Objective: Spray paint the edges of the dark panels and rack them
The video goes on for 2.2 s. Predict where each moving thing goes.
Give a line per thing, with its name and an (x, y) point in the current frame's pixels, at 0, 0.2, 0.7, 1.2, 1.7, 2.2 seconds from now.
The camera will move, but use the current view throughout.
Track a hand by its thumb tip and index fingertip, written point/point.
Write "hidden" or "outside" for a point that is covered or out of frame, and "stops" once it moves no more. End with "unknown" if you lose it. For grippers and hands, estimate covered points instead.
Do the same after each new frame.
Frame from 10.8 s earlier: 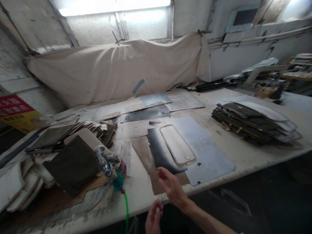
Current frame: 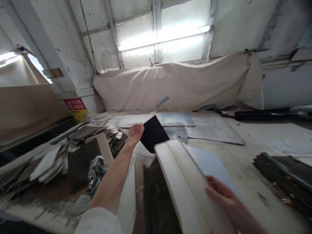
dark panel with cream flap: hidden (175, 183) (181, 182) (182, 182) (182, 182) (183, 185)
black masking sheet: (154, 133) (162, 132) (163, 137) (165, 141) (164, 143) (160, 145)
left hand: (143, 126)/(142, 129) (151, 121)/(149, 124) (151, 128)/(148, 131) (152, 134)/(149, 137) (149, 137)/(147, 140) (144, 142)/(143, 145)

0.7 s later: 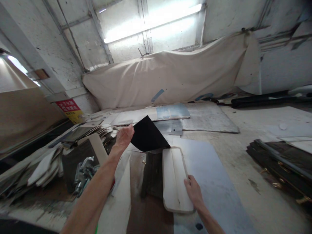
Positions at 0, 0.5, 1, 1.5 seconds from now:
black masking sheet: (148, 135) (149, 139) (148, 142) (144, 144)
left hand: (133, 128)/(132, 131) (134, 134)/(133, 137) (131, 138)/(130, 140) (126, 144)/(127, 146)
right hand: (186, 179)/(184, 178) (186, 181)/(188, 186) (166, 185)/(167, 168) (183, 179)/(180, 174)

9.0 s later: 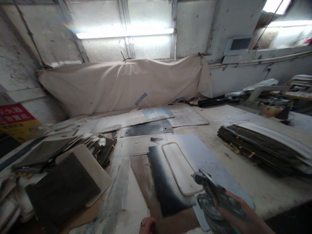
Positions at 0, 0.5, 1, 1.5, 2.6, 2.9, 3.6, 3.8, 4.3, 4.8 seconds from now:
metal spray gun with green hose: (214, 199) (226, 204) (238, 209) (232, 223) (259, 231) outside (240, 230) (238, 230) outside outside

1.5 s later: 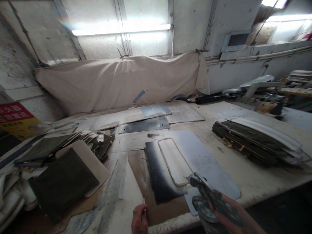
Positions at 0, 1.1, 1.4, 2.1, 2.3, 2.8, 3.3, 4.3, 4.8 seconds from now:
metal spray gun with green hose: (209, 200) (232, 207) (239, 211) (217, 208) (215, 207) (226, 211) (242, 215) (235, 230) (252, 230)
left hand: (143, 210)/(146, 208) (148, 212)/(152, 200) (165, 198)/(170, 186) (173, 191)/(179, 182) (174, 191)/(179, 183) (173, 212)/(179, 205) (171, 216)/(177, 220) (171, 217)/(176, 221) (172, 216)/(176, 216)
right hand: (212, 210)/(208, 203) (242, 223)/(233, 207) (246, 225)/(239, 211) (225, 221)/(217, 210) (221, 218)/(214, 204) (233, 222)/(224, 208) (251, 228)/(241, 214) outside/(233, 232) outside/(247, 228)

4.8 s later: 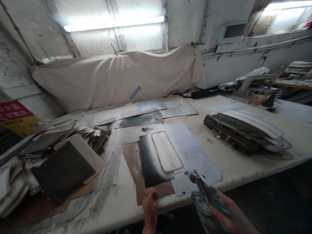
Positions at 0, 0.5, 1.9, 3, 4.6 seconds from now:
metal spray gun with green hose: (206, 196) (215, 200) (203, 211) (190, 222) (191, 157)
left hand: (152, 194)/(156, 194) (153, 194)/(157, 192) (149, 196)/(154, 193) (148, 198)/(153, 195) (148, 194)/(154, 186)
right hand: (208, 205)/(204, 196) (217, 209)/(212, 203) (203, 217)/(201, 212) outside/(187, 227) (193, 159)/(194, 162)

